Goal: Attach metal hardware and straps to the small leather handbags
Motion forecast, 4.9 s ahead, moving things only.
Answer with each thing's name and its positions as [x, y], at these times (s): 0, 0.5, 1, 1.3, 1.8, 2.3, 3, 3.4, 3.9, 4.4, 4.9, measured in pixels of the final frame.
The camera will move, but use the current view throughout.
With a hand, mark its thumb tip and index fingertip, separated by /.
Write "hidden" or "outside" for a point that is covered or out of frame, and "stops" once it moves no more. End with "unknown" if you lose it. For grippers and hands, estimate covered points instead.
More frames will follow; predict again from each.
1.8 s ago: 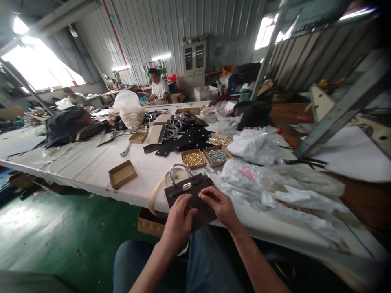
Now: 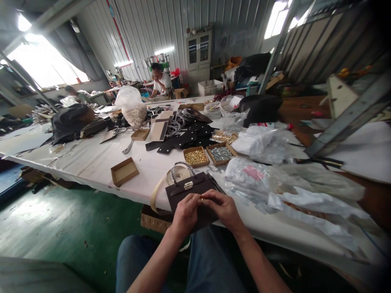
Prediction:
dark brown leather handbag panel with handle: [192, 201] [192, 201] [192, 201] [192, 201] [192, 201] [192, 205] [187, 205] [191, 208] [195, 211] [192, 217] [180, 234]
left hand: [198, 201]/[206, 201] [199, 202]/[206, 201] [199, 202]/[207, 197] [196, 201]/[200, 194] [203, 200]/[208, 201] [179, 195]/[178, 183] [170, 194]/[169, 188] [179, 205]/[178, 190] [176, 206]/[181, 195] [170, 208]/[167, 203] [163, 195]/[163, 192]
right hand: [204, 200]/[202, 199] [204, 201]/[203, 199] [204, 200]/[203, 198] [204, 200]/[204, 196] [204, 201]/[203, 198] [202, 197]/[201, 193] [185, 200]/[188, 200] [185, 189]/[187, 187] [191, 179]/[195, 175] [189, 181]/[190, 178] [184, 200]/[182, 197]

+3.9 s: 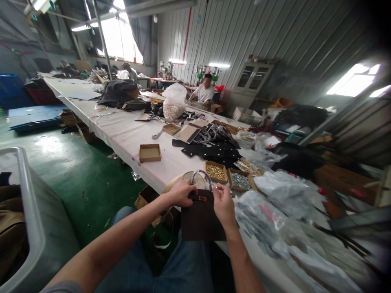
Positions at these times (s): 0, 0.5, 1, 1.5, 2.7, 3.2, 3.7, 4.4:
dark brown leather handbag panel with handle: [202, 215] [200, 219] [186, 226] [193, 241] [193, 234] stops
left hand: [190, 202]/[197, 195] [188, 200]/[188, 195] [186, 187]/[186, 185] [187, 205]/[183, 207] [187, 199]/[186, 201] [189, 198]/[187, 200] [191, 197]/[187, 202] [193, 197]/[190, 201]
right hand: [215, 187]/[217, 186] [214, 188]/[213, 186] [205, 200]/[202, 197] [202, 204]/[199, 201] [202, 213]/[202, 209] [202, 212]/[200, 208] [201, 213]/[196, 210] [201, 213]/[198, 216]

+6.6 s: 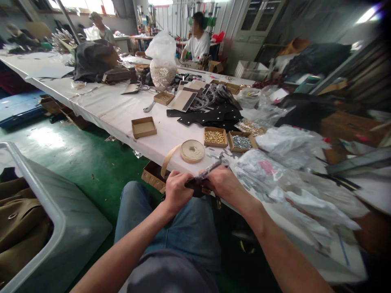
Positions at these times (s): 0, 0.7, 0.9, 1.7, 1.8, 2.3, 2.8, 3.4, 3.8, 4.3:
dark brown leather handbag panel with handle: [199, 187] [190, 195] [188, 196] [190, 210] [190, 211] [193, 214] [193, 219] [189, 220] [189, 219] [192, 227]
left hand: [193, 182]/[194, 183] [197, 200]/[204, 201] [195, 206]/[204, 198] [203, 226]/[208, 223] [202, 226]/[208, 224] [194, 206]/[199, 203] [193, 207]/[194, 200] [184, 186]/[178, 204] [188, 186]/[181, 203] unknown
right hand: [205, 179]/[204, 181] [209, 193]/[204, 190] [217, 198]/[208, 194] [224, 219]/[214, 216] [224, 218]/[214, 215] [215, 202]/[203, 198] [209, 204]/[207, 203] [202, 209]/[198, 208] [202, 206]/[205, 209] [206, 204]/[197, 199]

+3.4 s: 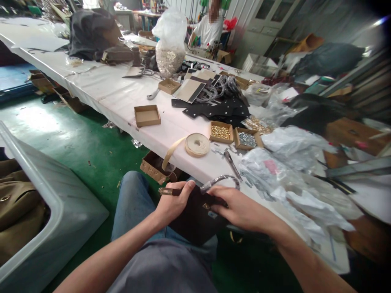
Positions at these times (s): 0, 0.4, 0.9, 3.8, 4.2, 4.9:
dark brown leather handbag panel with handle: [197, 215] [196, 214] [198, 221] [230, 221] [209, 219] [201, 207]
small gold clasp: [211, 213] [215, 212] [212, 205] hidden hidden hidden
right hand: [210, 205]/[205, 203] [209, 202]/[211, 204] [214, 200]/[205, 194] [249, 234]/[238, 220] [228, 217]/[222, 209] [218, 191]/[211, 187]

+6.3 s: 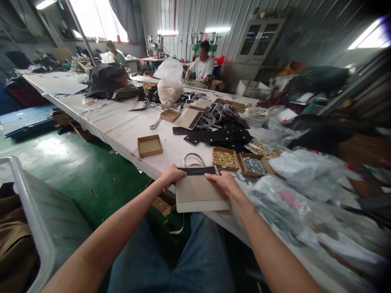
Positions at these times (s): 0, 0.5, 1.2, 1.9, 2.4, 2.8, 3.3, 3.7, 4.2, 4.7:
left hand: [186, 175]/[181, 176] [185, 177]/[185, 167] [194, 177]/[192, 174] stops
right hand: [206, 174]/[210, 177] [209, 175]/[211, 168] [210, 175]/[207, 173] [333, 256]/[323, 246] outside [389, 276]/outside [378, 238]/[385, 245] unknown

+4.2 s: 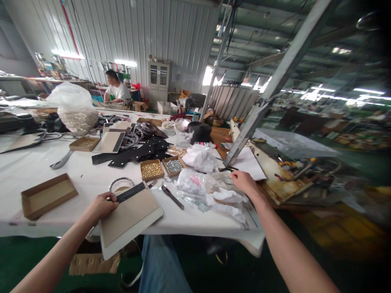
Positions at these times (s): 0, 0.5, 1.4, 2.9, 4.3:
small silver backing plate: hidden [201, 173] [124, 194] [116, 198] [120, 199]
right hand: [232, 176]/[231, 178] [200, 170]/[201, 172] [127, 195]/[124, 195] [122, 194]/[119, 198] [126, 199]/[120, 202]

